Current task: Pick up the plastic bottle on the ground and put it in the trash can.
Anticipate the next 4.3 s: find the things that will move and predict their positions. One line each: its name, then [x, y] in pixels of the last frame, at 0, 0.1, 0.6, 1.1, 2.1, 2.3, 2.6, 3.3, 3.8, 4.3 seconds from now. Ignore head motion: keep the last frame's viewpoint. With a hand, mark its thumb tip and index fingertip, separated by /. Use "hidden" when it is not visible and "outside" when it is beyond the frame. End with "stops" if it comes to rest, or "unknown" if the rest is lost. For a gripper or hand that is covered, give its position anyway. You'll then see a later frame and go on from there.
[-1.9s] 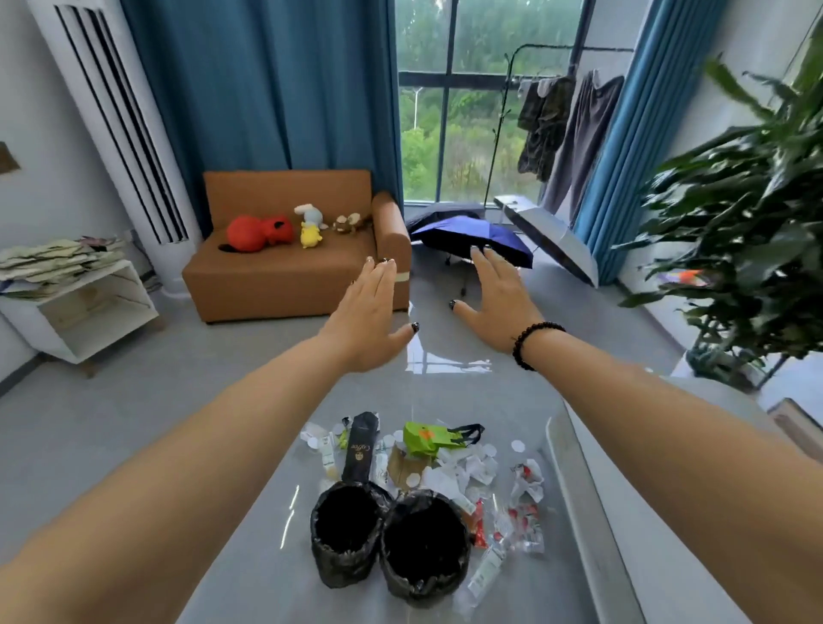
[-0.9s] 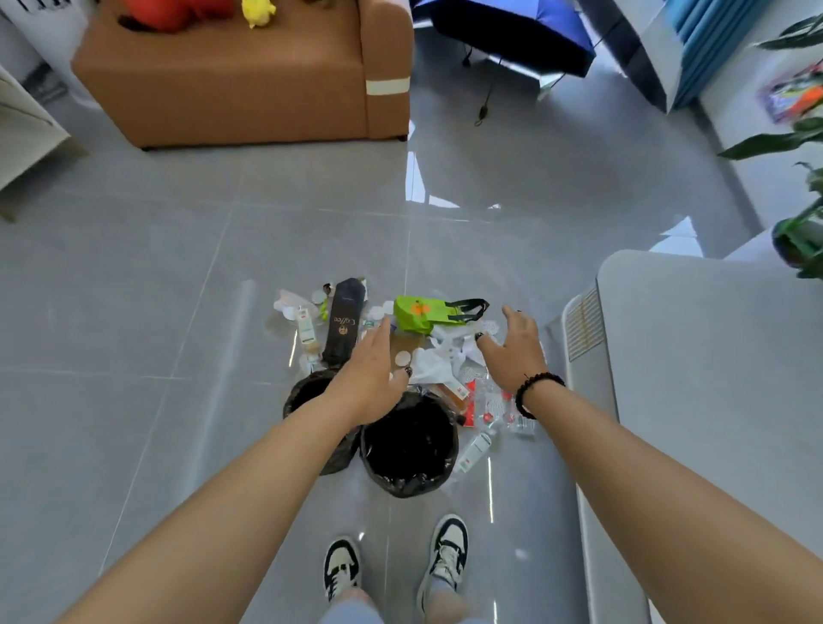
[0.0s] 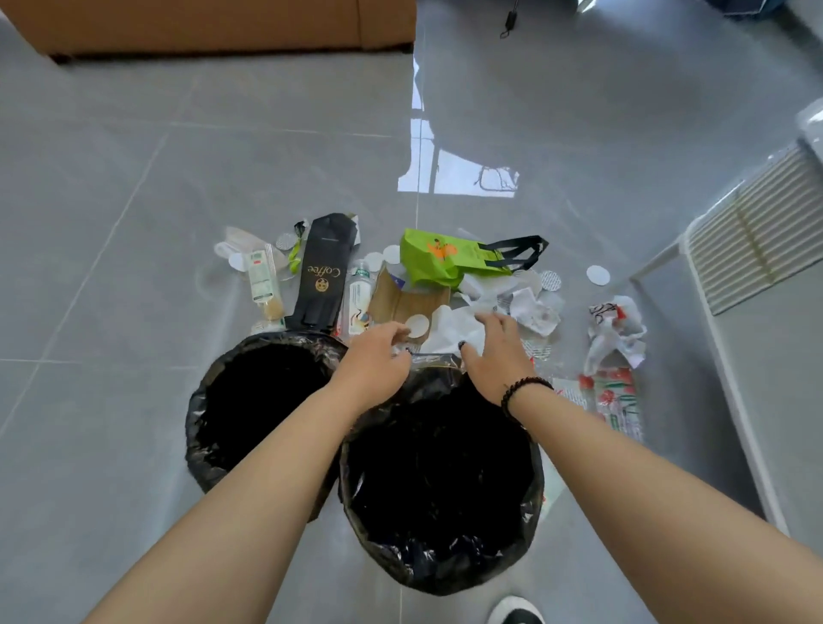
large trash can with black liner: [440, 473] [440, 473] [440, 479] [447, 567] [440, 500] [447, 485] stops
empty clear bottle with white cap: [552, 486] [552, 486] [552, 486] [552, 486] [552, 486] [546, 489] [545, 461] [626, 376] [459, 402] [449, 422]
left hand: [407, 350]/[409, 329] [409, 352]/[413, 334] [400, 372]/[403, 345] [439, 464]/[438, 421] [549, 453]/[556, 440] [540, 465]/[558, 445] [501, 451]/[520, 429] [474, 420]/[492, 401] [476, 430]/[440, 380] [454, 457]/[435, 399]
right hand: [464, 339]/[474, 315] [459, 334]/[467, 324] [445, 350]/[459, 343] [478, 459]/[488, 450] [580, 461]/[583, 464] [553, 468]/[587, 451] [525, 457]/[575, 463] [581, 407]/[648, 362] [447, 451]/[464, 368] [451, 392]/[439, 348]

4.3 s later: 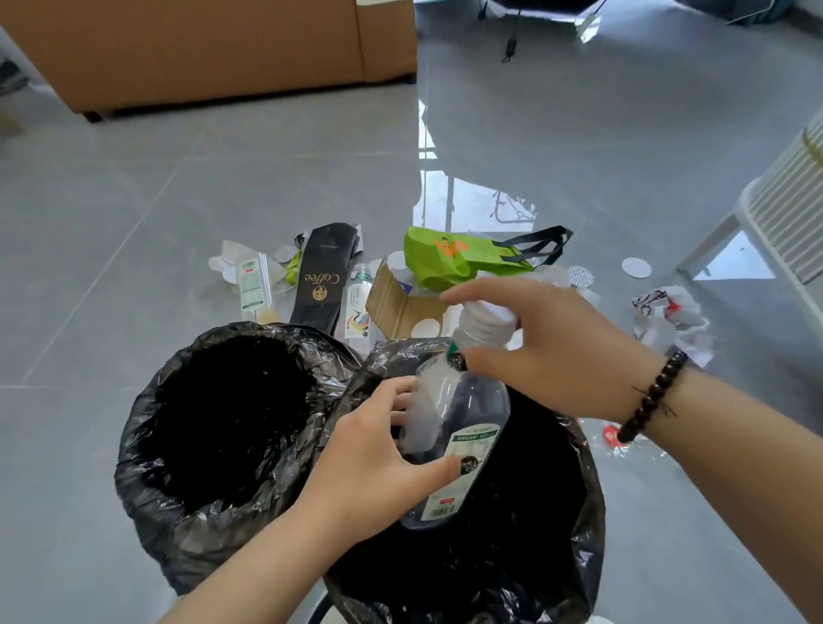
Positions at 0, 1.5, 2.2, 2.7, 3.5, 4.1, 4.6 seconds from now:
empty clear bottle with white cap: [457, 412] [453, 483] [453, 483] [453, 483] [453, 483] [452, 483] [479, 465]
small clear bottle with black cap: hidden [567, 439] [582, 414] [596, 392] [422, 385] [372, 423] [418, 497]
left hand: [466, 461]/[436, 381] [486, 344]/[495, 332] [353, 380]/[373, 351] [369, 436]/[387, 401] [448, 449]/[364, 301] [418, 461]/[369, 384] [435, 522]/[433, 455]
right hand: [453, 355]/[431, 295] [644, 408]/[641, 405] [545, 441]/[543, 432] [598, 368]/[617, 364] [426, 315]/[446, 318] [439, 503]/[424, 445] [486, 462]/[457, 392]

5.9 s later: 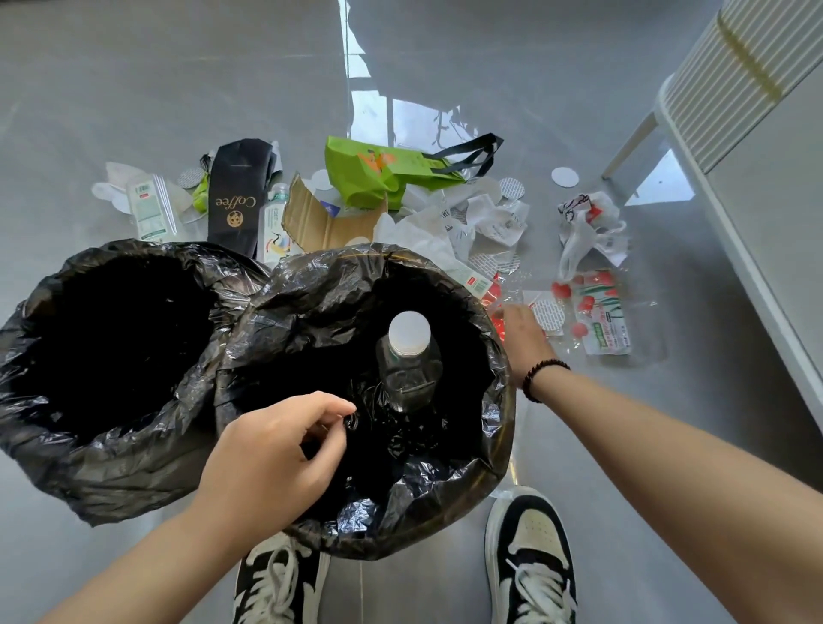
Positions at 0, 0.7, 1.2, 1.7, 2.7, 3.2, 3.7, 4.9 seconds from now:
white-capped bottle with amber tea residue: [468, 280] [468, 280] [461, 274] [469, 279] [601, 223] [368, 288] [434, 361] [433, 415]
left hand: [341, 424]/[358, 412] [325, 394]/[343, 383] [314, 387]/[334, 375] [299, 393]/[318, 378] [403, 382]/[418, 364] [410, 371]/[405, 320] [417, 453]/[407, 334] [359, 368]/[374, 349]
right hand: [503, 346]/[494, 313] [488, 296]/[484, 297] [492, 290]/[489, 272] [485, 321]/[491, 319] [602, 288]/[575, 280] [435, 438]/[429, 314] [420, 366]/[430, 266] [482, 347]/[484, 301]

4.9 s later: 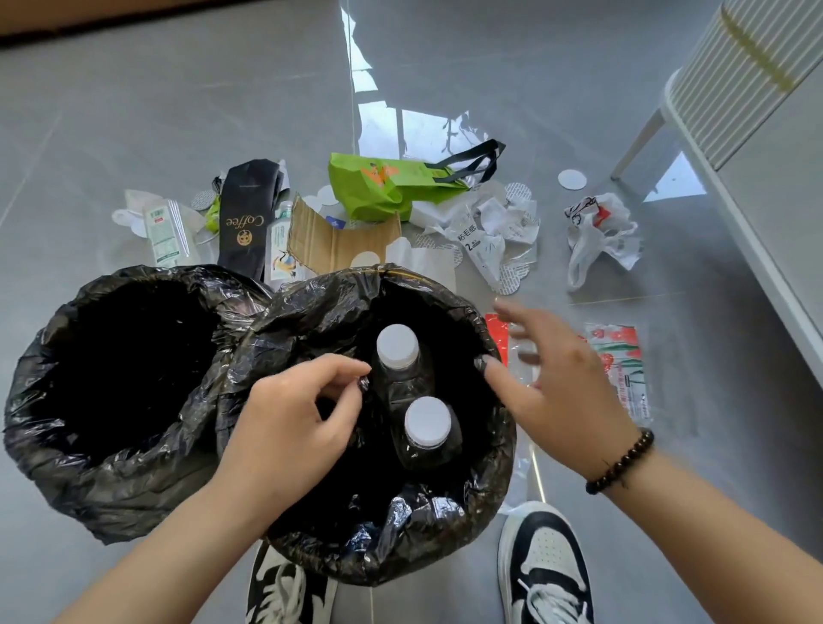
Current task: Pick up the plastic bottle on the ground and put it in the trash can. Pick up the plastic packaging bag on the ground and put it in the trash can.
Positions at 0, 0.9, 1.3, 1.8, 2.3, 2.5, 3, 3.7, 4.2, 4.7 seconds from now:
large trash can with black liner: [370, 425] [395, 460] [401, 451] [400, 418] [379, 422] [386, 420] [375, 392] [381, 410] [386, 427] [386, 427]
frosted translucent plastic bag: [521, 476] [521, 476] [521, 476] [521, 476] [521, 476] [521, 476] [508, 458] [597, 398] hidden hidden
left hand: [354, 387]/[368, 368] [288, 356]/[291, 362] [241, 358]/[227, 329] [219, 368]/[222, 354] [271, 467]/[227, 422] [281, 471]/[294, 467] [241, 428]/[249, 414] [259, 427]/[236, 430] unknown
right hand: [477, 363]/[478, 315] [501, 373]/[485, 364] [496, 351]/[483, 333] [481, 323]/[479, 324] [562, 383]/[553, 389] [551, 434]/[566, 432] [503, 442]/[513, 439] [683, 370]/[654, 347] unknown

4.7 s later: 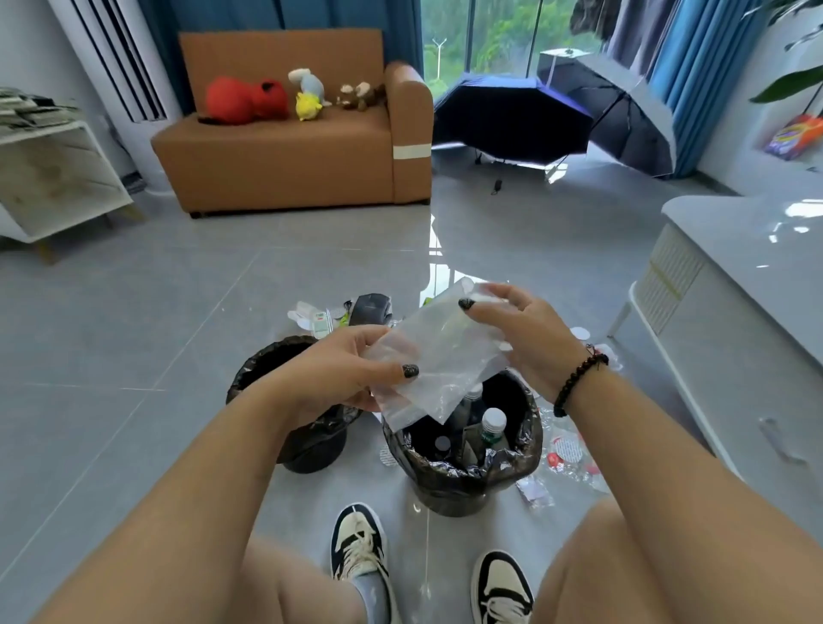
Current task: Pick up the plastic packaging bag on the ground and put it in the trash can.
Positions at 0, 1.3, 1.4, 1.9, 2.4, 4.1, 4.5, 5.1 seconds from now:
large trash can with black liner: [463, 440] [463, 440] [463, 440] [463, 440] [465, 427] hidden hidden [260, 451]
small trash can with black liner: [293, 401] [293, 401] [293, 401] [293, 401] [298, 396] [452, 439] [466, 437] [484, 435]
frosted translucent plastic bag: [437, 358] [322, 366] [288, 380] [310, 386] [492, 439] stops
left hand: [417, 378]/[422, 355] [312, 369]/[311, 360] [276, 378]/[284, 377] [304, 366]/[288, 353] [255, 438]/[262, 428] [425, 441]/[414, 420] unknown
right hand: [459, 308]/[466, 295] [384, 361]/[374, 361] [390, 359]/[381, 364] [408, 362]/[401, 361] [518, 436]/[542, 428] unknown

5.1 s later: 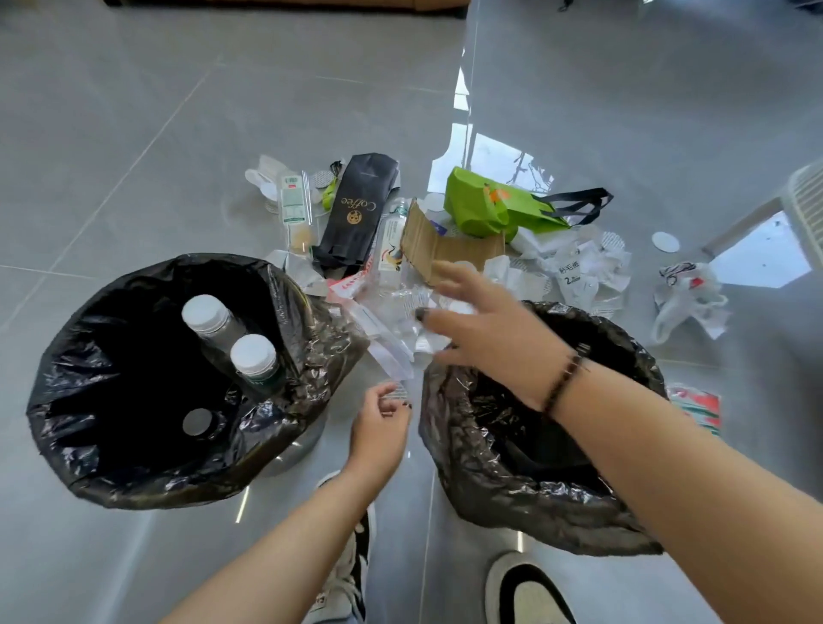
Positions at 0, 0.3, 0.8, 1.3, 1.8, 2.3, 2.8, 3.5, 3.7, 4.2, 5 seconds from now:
small trash can with black liner: [543, 431] [543, 431] [533, 420] [524, 425] [518, 425] [491, 432] [516, 444] [533, 438] [518, 432] [490, 410] [490, 410]
round printed seal disc: [397, 396] [395, 395] [414, 371] [454, 322] [503, 378] [542, 424] [542, 424] hidden hidden hidden hidden
small clear wrapper with red label: [586, 475] [586, 475] [586, 475] [586, 475] [586, 475] [581, 438] [540, 384] [572, 417] [572, 417] [572, 417] hidden
clear packaging bag with red header and tulip print: [692, 409] [692, 409] [692, 409] [692, 409] [692, 409] [692, 409] [692, 409] [655, 416] [648, 445] [680, 418] [725, 419]
left hand: [404, 404]/[400, 387] [401, 420]/[398, 390] [394, 412]/[384, 393] [461, 313]/[445, 321] [531, 419]/[530, 380] [409, 405]/[411, 405] [425, 400]/[431, 407] [432, 398]/[434, 403] [416, 389]/[420, 393] [445, 337]/[420, 289] [647, 452]/[639, 335]
right hand: [418, 310]/[426, 263] [635, 421]/[678, 369] [607, 433]/[606, 386] [591, 445]/[596, 415] [587, 476]/[608, 457] [598, 458]/[597, 458] [585, 406]/[582, 378] [556, 453]/[592, 405] [579, 511]/[599, 449] [670, 451]/[676, 439] outside

